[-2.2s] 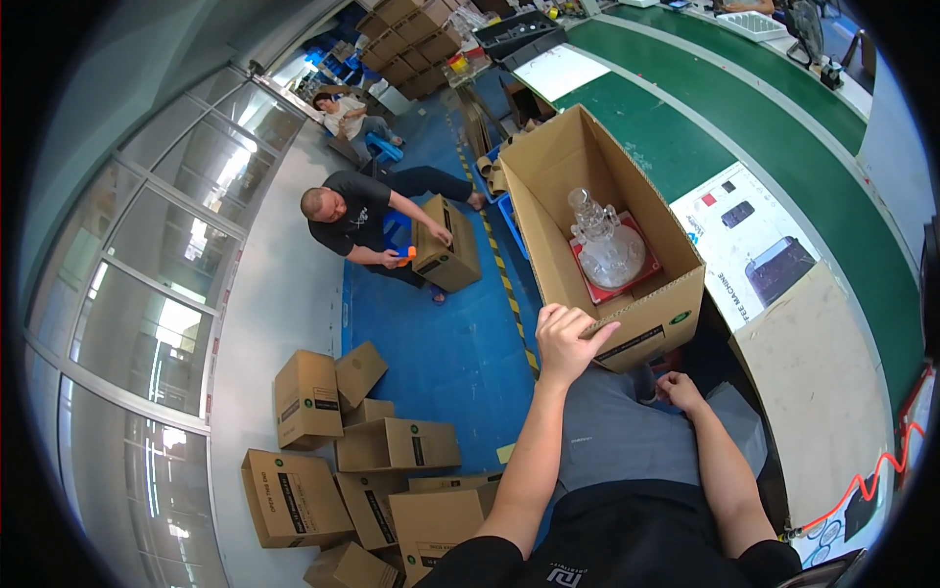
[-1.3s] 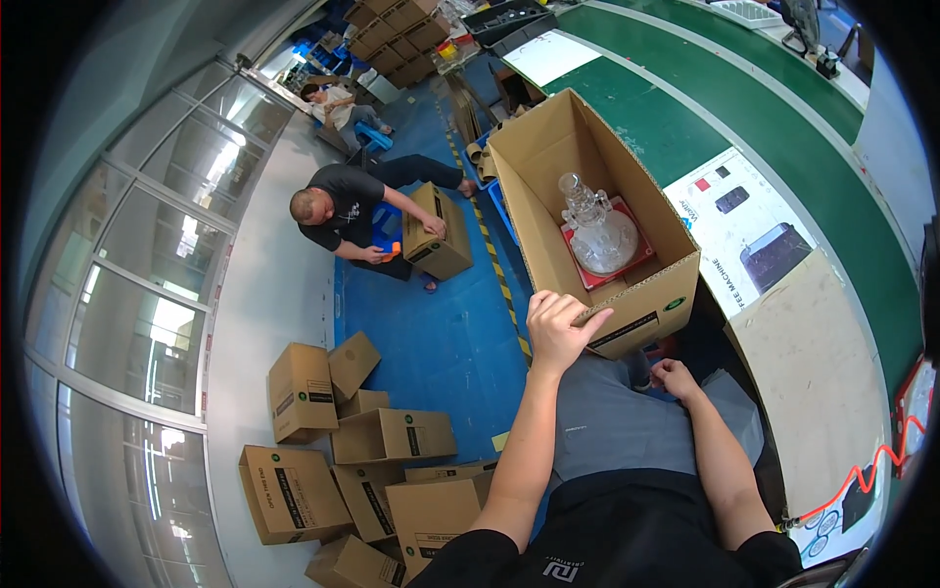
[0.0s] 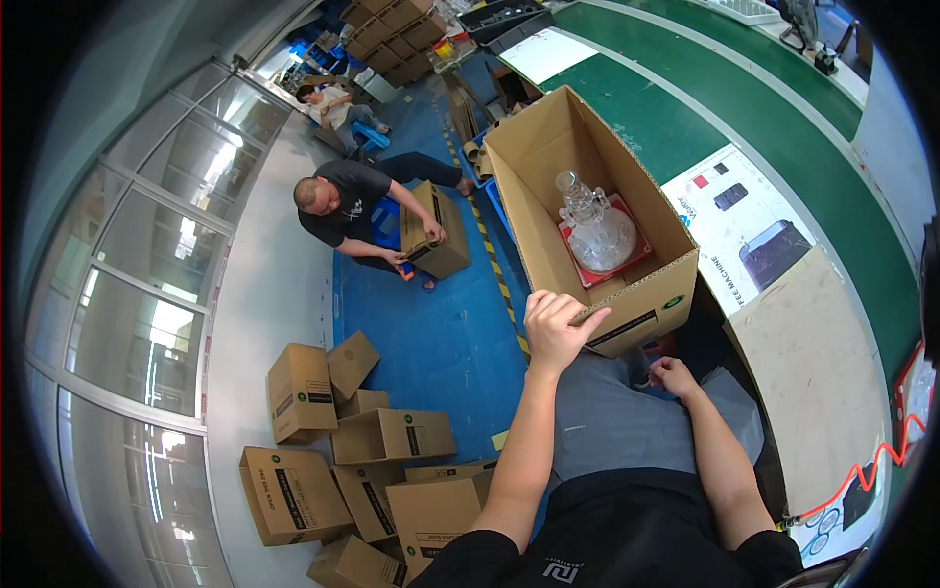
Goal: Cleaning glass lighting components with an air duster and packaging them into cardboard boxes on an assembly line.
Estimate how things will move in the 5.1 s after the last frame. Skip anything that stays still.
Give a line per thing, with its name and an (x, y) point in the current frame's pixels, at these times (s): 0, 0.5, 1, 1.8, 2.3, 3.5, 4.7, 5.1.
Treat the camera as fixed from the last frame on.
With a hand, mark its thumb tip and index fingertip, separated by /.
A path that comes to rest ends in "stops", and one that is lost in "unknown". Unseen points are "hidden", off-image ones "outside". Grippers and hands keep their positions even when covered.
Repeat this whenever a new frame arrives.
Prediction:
open cardboard box: (592, 222) (592, 221) (593, 221) (599, 221) (600, 221) (617, 238) (632, 235) (630, 238)
left hand: (606, 309)/(582, 318) (607, 308)/(581, 317) (606, 308)/(581, 317) (601, 308)/(576, 316) (601, 311)/(576, 317) (593, 306)/(572, 314) (581, 299)/(565, 307) (582, 301)/(564, 310)

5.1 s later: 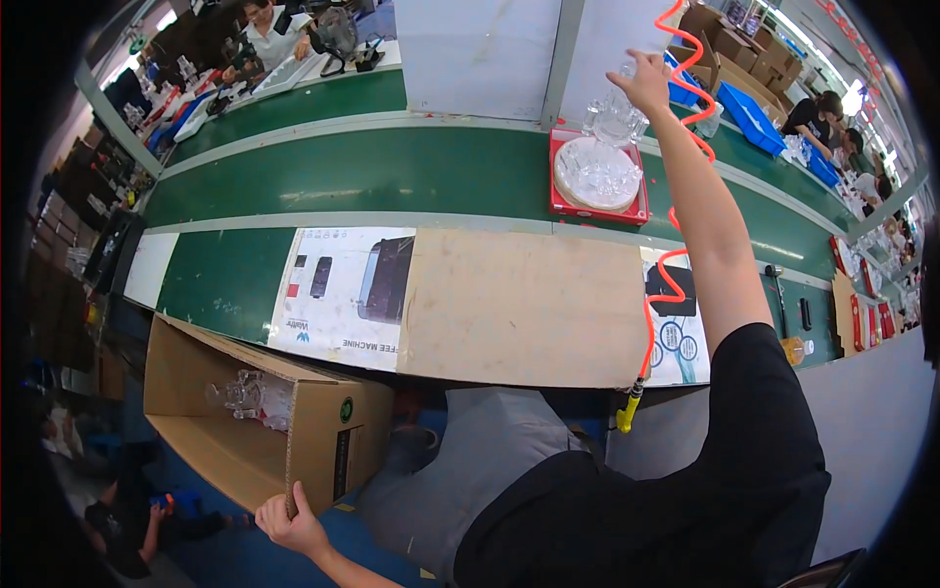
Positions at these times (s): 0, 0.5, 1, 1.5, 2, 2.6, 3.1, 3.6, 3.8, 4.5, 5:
glass lighting component on red base: (602, 159) (578, 183) (470, 325) (473, 324) (470, 321) (472, 319) (466, 318) (454, 301) (459, 301) (461, 293) (500, 214)
left hand: (293, 483)/(293, 501) (303, 463)/(283, 442) (447, 334)/(430, 318) (441, 342)/(439, 342) (440, 343)/(437, 342) (444, 340)/(442, 338) (447, 342)/(439, 339) (488, 362)/(425, 332) (488, 359)/(431, 335) (487, 354)/(432, 324) (472, 363)/(462, 344)
right hand: (611, 73)/(628, 51) (567, 92)/(582, 66) (394, 253)/(402, 211) (405, 259)/(424, 196) (404, 261)/(437, 209) (409, 256)/(445, 213) (406, 262)/(434, 201) (488, 381)/(495, 327) (486, 375)/(490, 333) (494, 366)/(494, 336) (601, 446)/(618, 448)

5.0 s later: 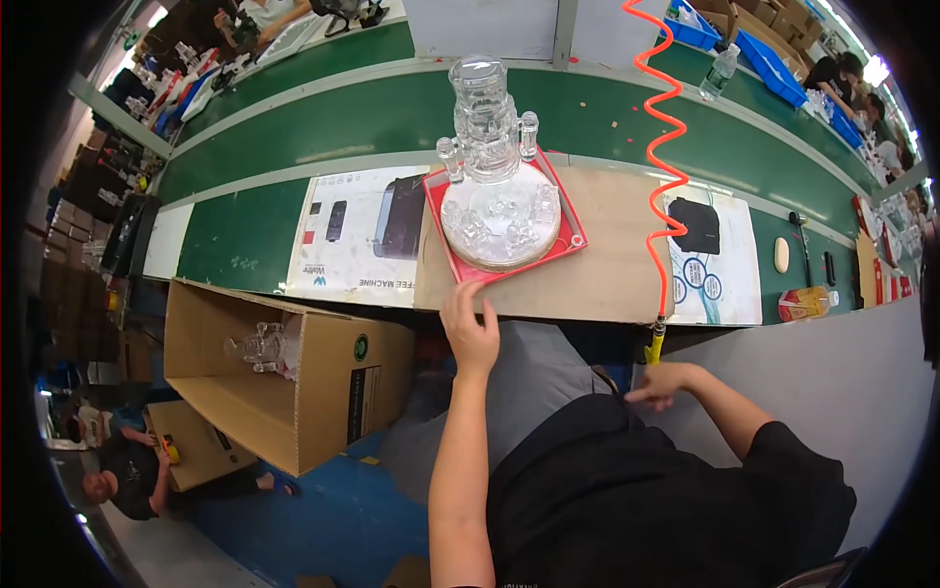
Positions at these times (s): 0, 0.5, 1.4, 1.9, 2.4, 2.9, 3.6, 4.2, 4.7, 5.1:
yellow air duster gun: (654, 347) (656, 354) outside outside (538, 81) (600, 121) (574, 117) (529, 134) (546, 120) (578, 128)
left hand: (485, 300)/(474, 280) (505, 318)/(488, 279) (514, 274)/(485, 228) (506, 274)/(481, 222) (508, 273)/(482, 222) (498, 286)/(471, 257) (457, 382)/(459, 383) (445, 395)/(450, 398) stops
right hand: (621, 389)/(638, 393) (642, 375)/(663, 348) outside outside (484, 30)/(480, 41) (600, 73)/(586, 76) (571, 64)/(560, 72) (513, 81)/(506, 91) (536, 59)/(528, 73) (571, 69)/(563, 80)

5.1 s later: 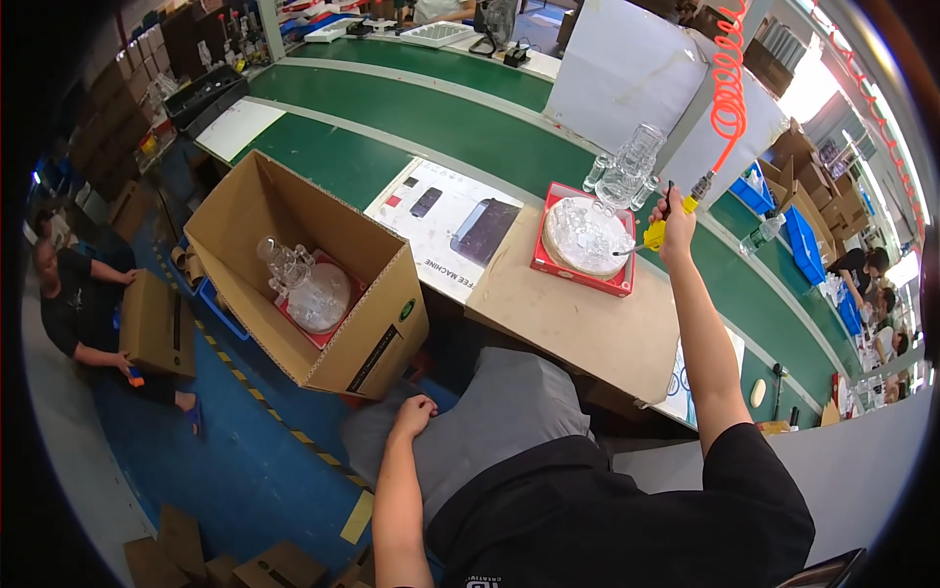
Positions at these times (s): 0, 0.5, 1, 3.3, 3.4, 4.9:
glass lighting component on red base: (595, 220) (595, 220) (595, 220) (595, 220) (595, 220) (553, 278)
yellow air duster gun: (661, 229) (638, 239) (647, 262) (668, 197) (683, 203) (627, 439)
left hand: (429, 402)/(433, 406) (429, 402)/(433, 407) (429, 402)/(434, 408) (432, 402)/(436, 407) (433, 401)/(437, 406) (483, 381)/(484, 357)
right hand: (675, 186)/(665, 191) (654, 197)/(641, 201) (667, 223)/(655, 226) (689, 173)/(683, 171) (695, 174)/(688, 171) (617, 430)/(617, 430)

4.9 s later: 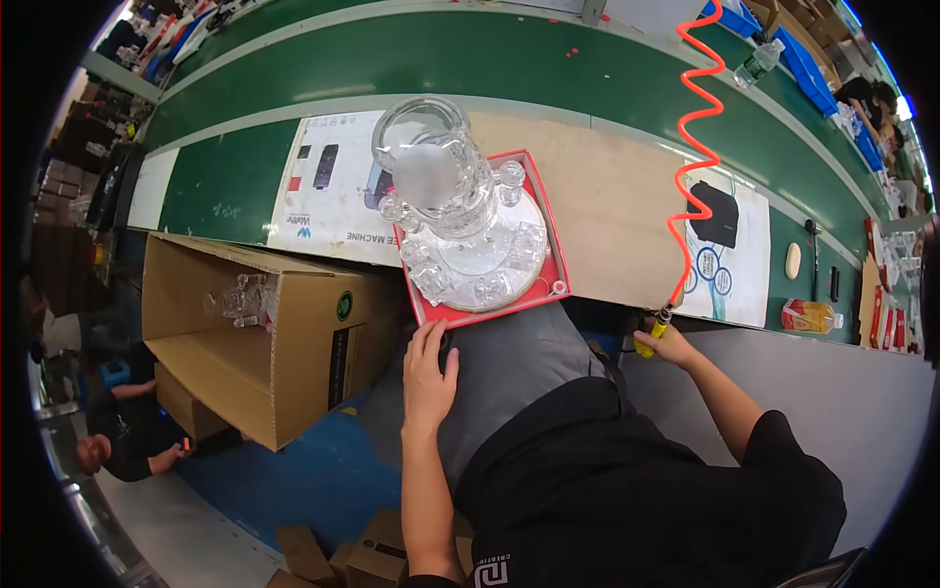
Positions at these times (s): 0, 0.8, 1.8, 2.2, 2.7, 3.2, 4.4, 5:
glass lighting component on red base: (467, 228) (467, 220) (467, 220) (490, 197) (526, 188) (414, 198) (267, 392) (353, 352)
open cardboard box: (264, 335) (264, 335) (264, 335) (257, 322) (275, 330) (282, 338) (285, 342) (300, 338)
left hand: (452, 349)/(443, 323) (431, 382)/(427, 364) (301, 416)/(273, 390) (310, 402)/(289, 404) (372, 417)/(360, 423) (390, 421)/(377, 427) (356, 439)/(315, 436) (364, 456)/(322, 440)
right hand: (635, 333)/(637, 328) (568, 246)/(568, 238) (425, 135)/(410, 22) (503, 75)/(517, 48) (589, 75)/(586, 3) unknown

